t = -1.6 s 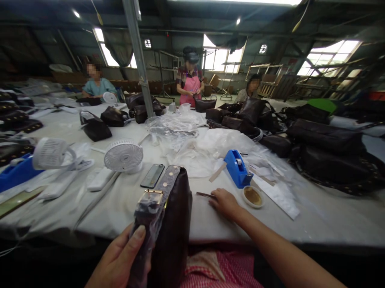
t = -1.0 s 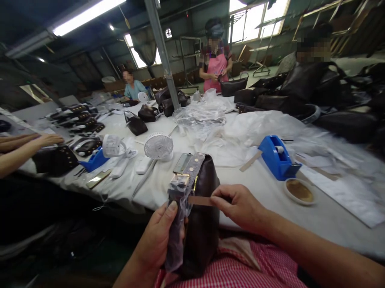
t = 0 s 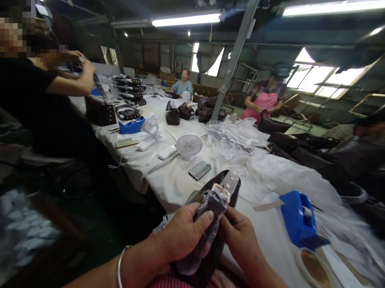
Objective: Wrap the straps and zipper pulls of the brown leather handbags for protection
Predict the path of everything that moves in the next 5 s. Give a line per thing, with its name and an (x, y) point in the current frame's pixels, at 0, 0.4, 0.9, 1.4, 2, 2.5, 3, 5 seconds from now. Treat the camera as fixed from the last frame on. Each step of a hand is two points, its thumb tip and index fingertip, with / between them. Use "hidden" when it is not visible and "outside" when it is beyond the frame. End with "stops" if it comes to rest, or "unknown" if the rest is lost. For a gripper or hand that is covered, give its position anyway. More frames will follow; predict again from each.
brown handbag with plastic-wrapped strap: (211, 224) (206, 222) (206, 222) (205, 224) (199, 230) (199, 232) (197, 231) hidden
small protective paper strip: hidden hidden hidden (224, 225) (215, 222) (212, 220) (218, 219) hidden
left hand: (215, 212)/(212, 220) (209, 211)/(208, 219) (210, 210)/(206, 220) (211, 210)/(209, 219) (217, 220)/(223, 222) (222, 224)/(221, 234) (223, 227)/(229, 234) unknown
right hand: (215, 212)/(212, 218) (216, 225)/(209, 219) (214, 218)/(208, 219) (228, 226)/(213, 225) (207, 212)/(206, 219) (206, 216)/(202, 215) (211, 213)/(214, 219) unknown

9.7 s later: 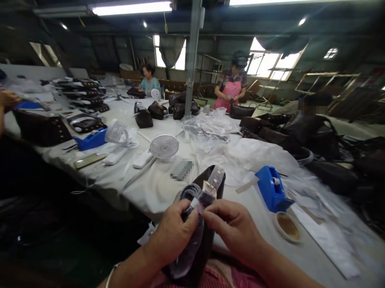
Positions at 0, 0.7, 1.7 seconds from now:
right hand: (205, 215)/(205, 225) (196, 208)/(201, 220) (196, 202)/(204, 215)

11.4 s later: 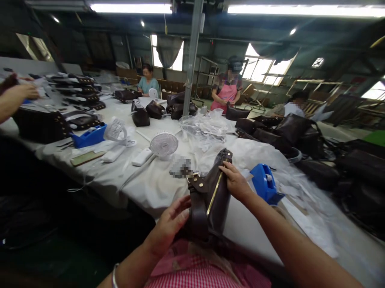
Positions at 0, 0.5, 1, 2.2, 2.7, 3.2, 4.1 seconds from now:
brown handbag with gold zipper and buckle: (211, 200) (216, 196) (217, 198) (225, 180) (224, 181) (223, 182) (221, 201)
left hand: (188, 209)/(191, 196) (195, 179)/(200, 181) (208, 184)/(209, 171) (197, 189)/(206, 199) unknown
right hand: (228, 177)/(218, 167) (227, 252)/(207, 231) (215, 192)/(205, 180) unknown

